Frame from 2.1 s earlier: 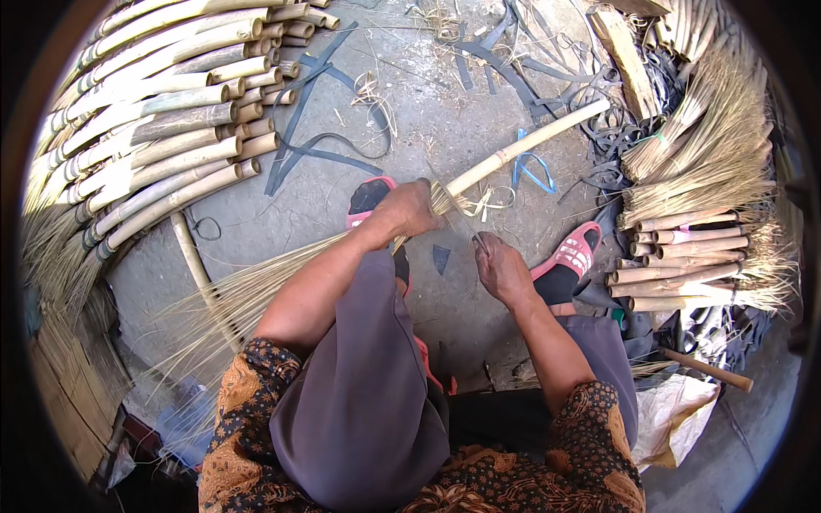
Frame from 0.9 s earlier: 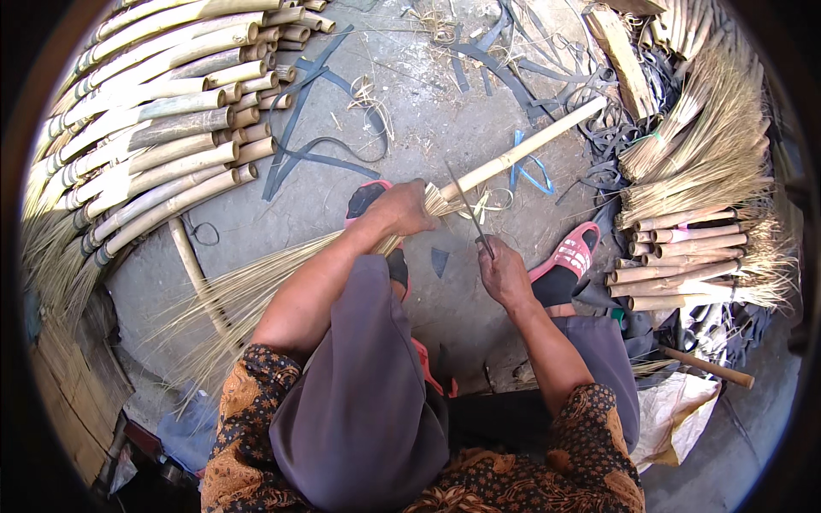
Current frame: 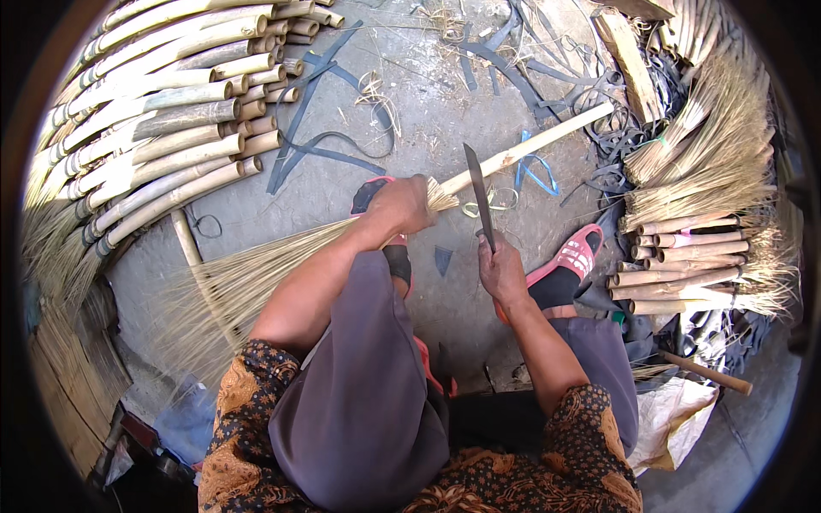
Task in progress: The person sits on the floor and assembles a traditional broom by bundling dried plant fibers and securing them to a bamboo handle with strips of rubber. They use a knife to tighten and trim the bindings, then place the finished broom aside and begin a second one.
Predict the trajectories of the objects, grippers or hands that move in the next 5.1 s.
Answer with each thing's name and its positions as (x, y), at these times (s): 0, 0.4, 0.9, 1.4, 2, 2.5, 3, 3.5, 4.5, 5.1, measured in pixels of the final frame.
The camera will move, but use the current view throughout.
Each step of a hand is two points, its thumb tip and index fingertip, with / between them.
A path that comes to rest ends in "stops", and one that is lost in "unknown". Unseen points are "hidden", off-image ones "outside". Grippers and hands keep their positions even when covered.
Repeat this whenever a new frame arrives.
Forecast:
straw broom with bamboo handle: (418, 203) (416, 199) (414, 202) (416, 205) (416, 205) (414, 208) (412, 220) (413, 217) (411, 203) (394, 199)
large knife with orange handle: (488, 224) (466, 233) (463, 235) (465, 232) (504, 234) (491, 219) stops
left hand: (432, 219)/(416, 199) (432, 217)/(412, 195) (433, 216)/(415, 195) (438, 223)/(423, 208) (447, 207)/(430, 201) (443, 210)/(423, 209) (442, 227)/(439, 204) (432, 231)/(418, 211) (417, 215)/(406, 201) (412, 205)/(395, 191)
right hand: (478, 244)/(479, 239) (470, 247)/(472, 241) (470, 249)/(473, 242) (469, 243)/(471, 242) (504, 236)/(532, 222) (454, 223)/(436, 181) (443, 218)/(428, 181) (447, 210)/(445, 203) (463, 197)/(462, 167) (575, 201)/(574, 191)

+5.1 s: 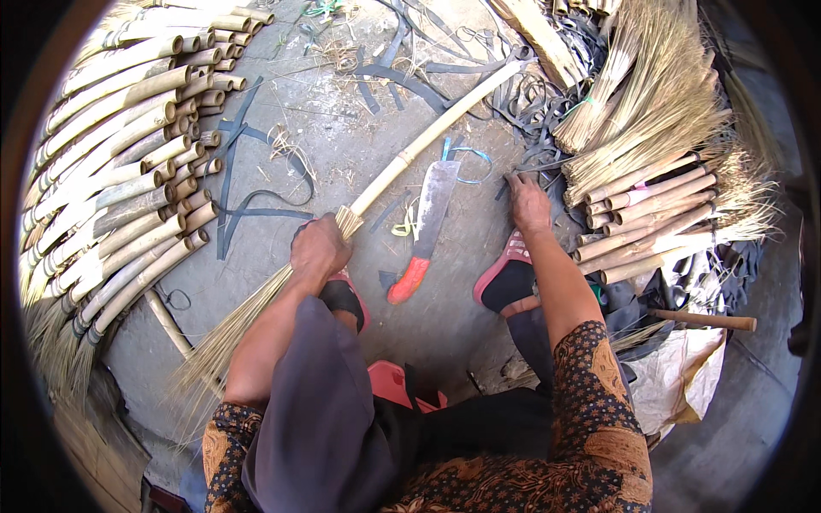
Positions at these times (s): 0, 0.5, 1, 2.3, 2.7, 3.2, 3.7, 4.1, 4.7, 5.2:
straw broom with bamboo handle: (330, 239) (341, 234) (345, 238) (348, 238) (349, 239) (351, 235) (359, 266) (354, 246) (362, 242) (365, 234)
black rubber strip: (529, 171) (419, 217) (363, 224) (363, 232) (343, 221) (358, 251) (389, 253) (370, 234) (379, 221) (380, 227)
left hand: (347, 240)/(330, 229) (348, 242)/(336, 230) (353, 229)/(338, 219) (371, 248)/(355, 233) (365, 246)/(352, 233) (359, 243)/(349, 228) (380, 290)/(373, 281) (382, 258)/(364, 253) (379, 244)/(367, 236) (380, 242)/(366, 229)
right hand: (514, 189)/(511, 179) (423, 220)/(424, 217) (354, 209)/(365, 200) (380, 229)/(388, 223) (342, 210)/(355, 224) (367, 260)/(374, 275) (397, 258)/(405, 259) (389, 232)/(392, 230) (381, 208)/(384, 228) (392, 228)/(400, 233)

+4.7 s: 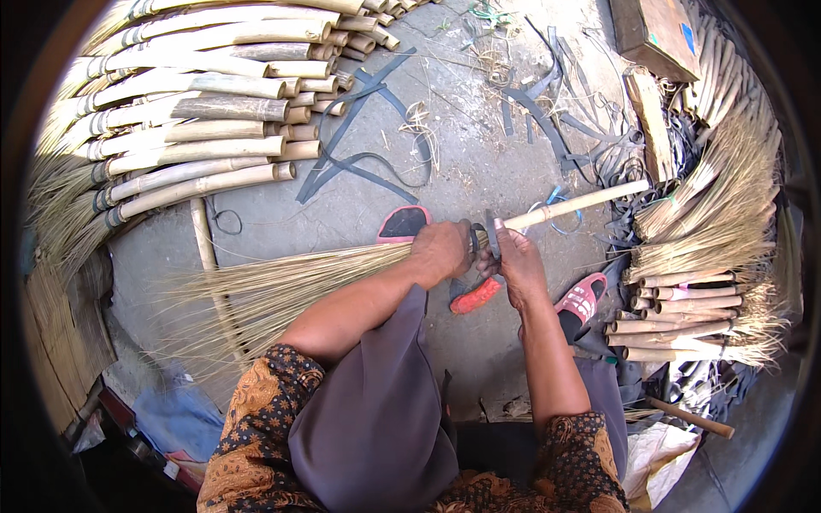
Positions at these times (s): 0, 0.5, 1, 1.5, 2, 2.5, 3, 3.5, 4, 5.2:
straw broom with bamboo handle: (449, 244) (455, 238) (449, 240) (447, 231) (461, 279) (451, 241) (455, 240) (460, 236) (456, 235) (449, 227)
black rubber strip: (485, 233) (479, 239) (471, 238) (470, 248) (476, 276) (463, 232) (471, 240) (474, 234) (466, 233) (459, 218)
left hand: (466, 252)/(455, 240) (467, 251)/(456, 234) (453, 254)/(447, 228) (452, 244)/(443, 223) (472, 307)/(472, 296) (456, 254)/(443, 239) (460, 256)/(445, 234) (476, 245)/(460, 245) (473, 252)/(459, 237) (465, 233)/(440, 216)
right hand: (492, 223)/(485, 242) (491, 244)/(493, 252) (476, 250)/(473, 257) (488, 299)/(484, 318) (477, 262)/(478, 252) (473, 209)/(468, 231) (477, 259)/(469, 269) (501, 297)/(502, 306) (492, 248)/(491, 231) (465, 242)/(477, 240)

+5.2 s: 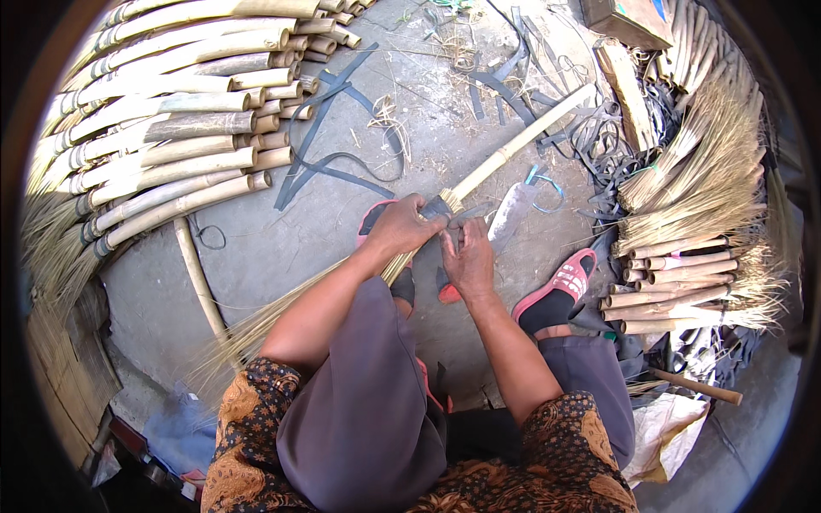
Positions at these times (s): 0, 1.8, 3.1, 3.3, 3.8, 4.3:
large knife with orange handle: (490, 241) (503, 231) (489, 239) (520, 242) (488, 245) (472, 259)
short black rubber strip: (472, 213) (517, 216) stops
left hand: (444, 222)/(419, 208) (434, 230)/(420, 212) (425, 223)/(419, 209) (423, 231)/(418, 214) (431, 236)/(416, 213) (423, 228)/(415, 203)
right hand: (445, 231)/(458, 228) (497, 245)/(503, 254) (495, 253)/(502, 257) (503, 256)/(504, 267) (486, 262)/(489, 269) (476, 271)/(483, 278)

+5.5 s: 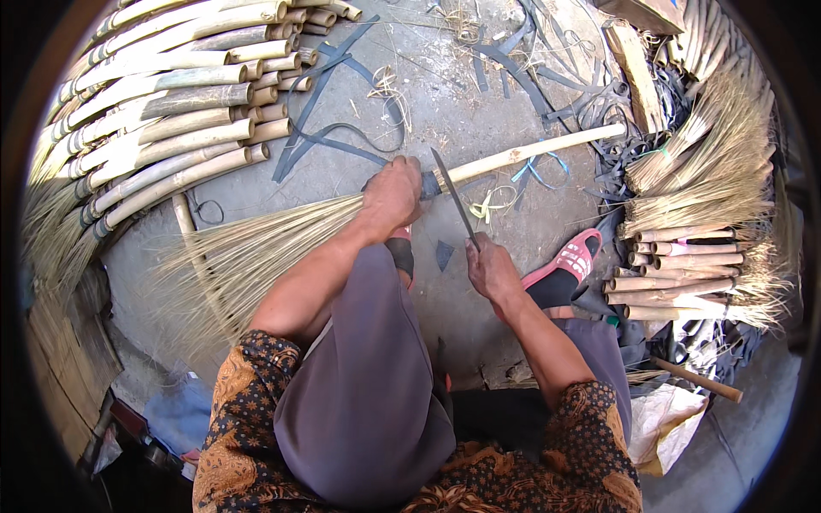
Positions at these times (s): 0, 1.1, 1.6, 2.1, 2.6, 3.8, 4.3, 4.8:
straw broom with bamboo handle: (414, 190) (411, 190) (408, 193) (413, 196) (412, 199) (418, 194) (430, 205) (424, 191)
large knife with orange handle: (467, 227) (476, 228) (476, 226) (476, 224) (471, 223) (524, 223) stops
black rubber strip: (428, 185) (424, 186) (422, 187) (427, 191) (423, 192) (432, 188) (447, 200) (444, 178)
short black rubber strip: (521, 192) (521, 192) (521, 192) (521, 192) (521, 192) (420, 216) (434, 179) (430, 191)
left hand: (425, 199)/(409, 171) (422, 203)/(404, 176) (429, 205)/(407, 178) (438, 207)/(413, 176) (436, 207)/(420, 184) (402, 225)/(395, 187) (404, 221)/(406, 202) (410, 220)/(401, 188)
right hand: (477, 236)/(481, 240) (466, 244)/(473, 247) (468, 244)/(475, 249) (471, 245)/(476, 245) (467, 243)/(472, 247) (416, 210)/(417, 221) (439, 148)/(440, 157) (421, 219)/(434, 215)

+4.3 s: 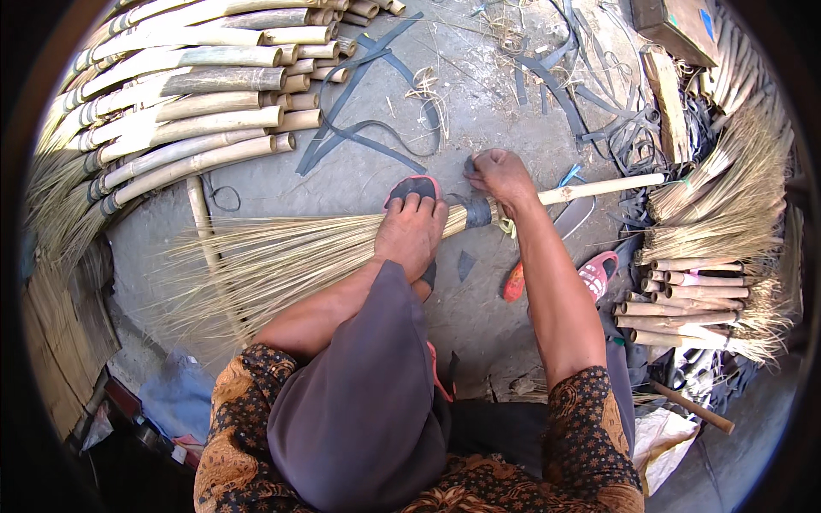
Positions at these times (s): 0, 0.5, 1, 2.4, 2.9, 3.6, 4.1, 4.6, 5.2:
straw broom with bamboo handle: (459, 215) (454, 200) (463, 204) (458, 190) (461, 191) (461, 193) (482, 215) (467, 202) (468, 200)
black rubber strip: (477, 212) (476, 190) (482, 196) (471, 183) (477, 183) (482, 183) (507, 209) (490, 195) (487, 192)
short black rubber strip: (462, 187) (462, 201) (470, 212) (499, 201) (499, 201) hidden hidden hidden hidden
long black rubber strip: hidden hidden hidden (614, 232) (540, 228) (465, 227) (472, 236) (460, 211) (465, 218)
left hand: (431, 228)/(435, 210) (438, 228)/(432, 194) (448, 234)/(438, 213) (442, 229)/(429, 182) (438, 223)/(427, 191) (442, 214)/(439, 186) (455, 252)/(453, 220) (447, 238)/(437, 211) (442, 227)/(440, 195)
right hand: (473, 158)/(472, 167) (453, 231)/(466, 228) (477, 254)/(488, 252) (619, 228)/(620, 223) (544, 225)/(546, 232) (463, 190)/(464, 208) (475, 234)/(478, 235) (473, 230)/(479, 225) (482, 233)/(475, 249)

